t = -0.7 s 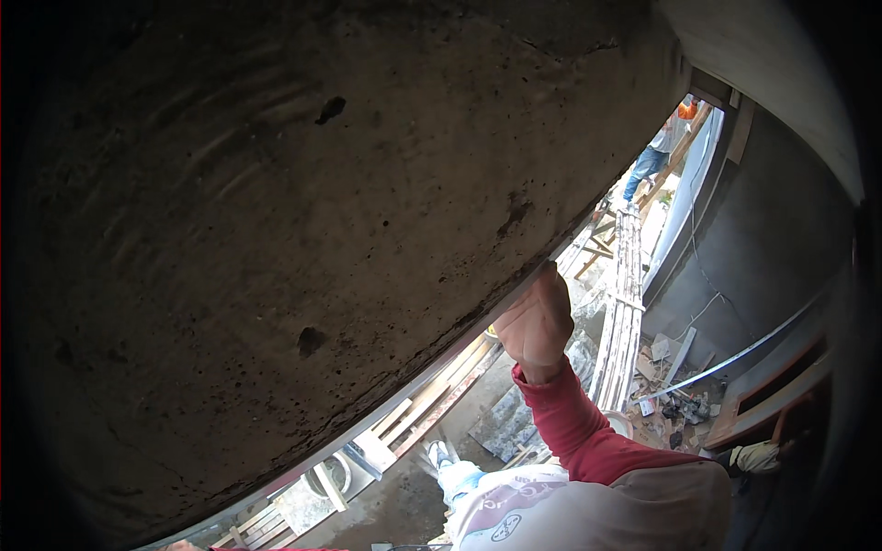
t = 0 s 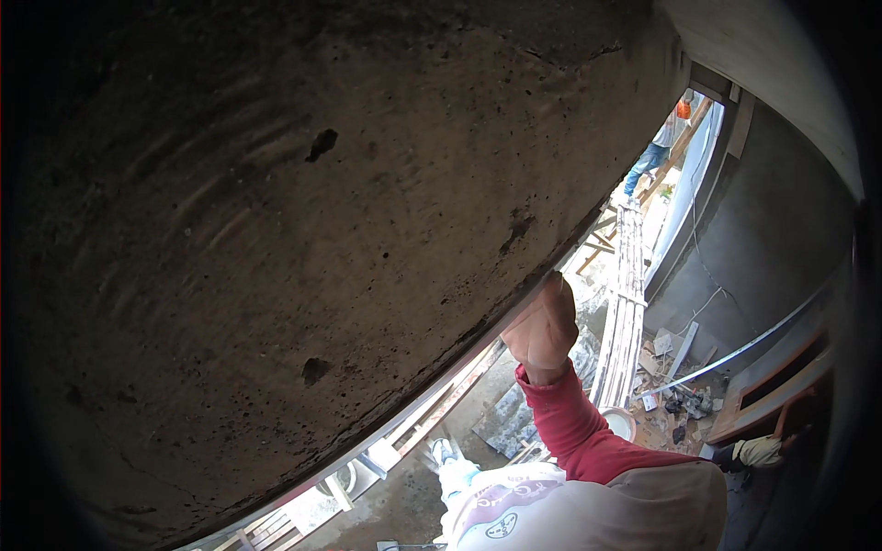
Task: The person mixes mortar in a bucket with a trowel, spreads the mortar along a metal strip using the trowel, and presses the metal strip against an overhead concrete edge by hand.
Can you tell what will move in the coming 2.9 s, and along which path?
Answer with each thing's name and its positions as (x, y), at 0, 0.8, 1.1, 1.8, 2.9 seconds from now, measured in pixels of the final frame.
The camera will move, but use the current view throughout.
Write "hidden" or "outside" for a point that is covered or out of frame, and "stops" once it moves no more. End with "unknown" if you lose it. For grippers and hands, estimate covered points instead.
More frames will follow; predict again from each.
long metal strip: (397, 405) (270, 491) (226, 512) (229, 523) (242, 510)

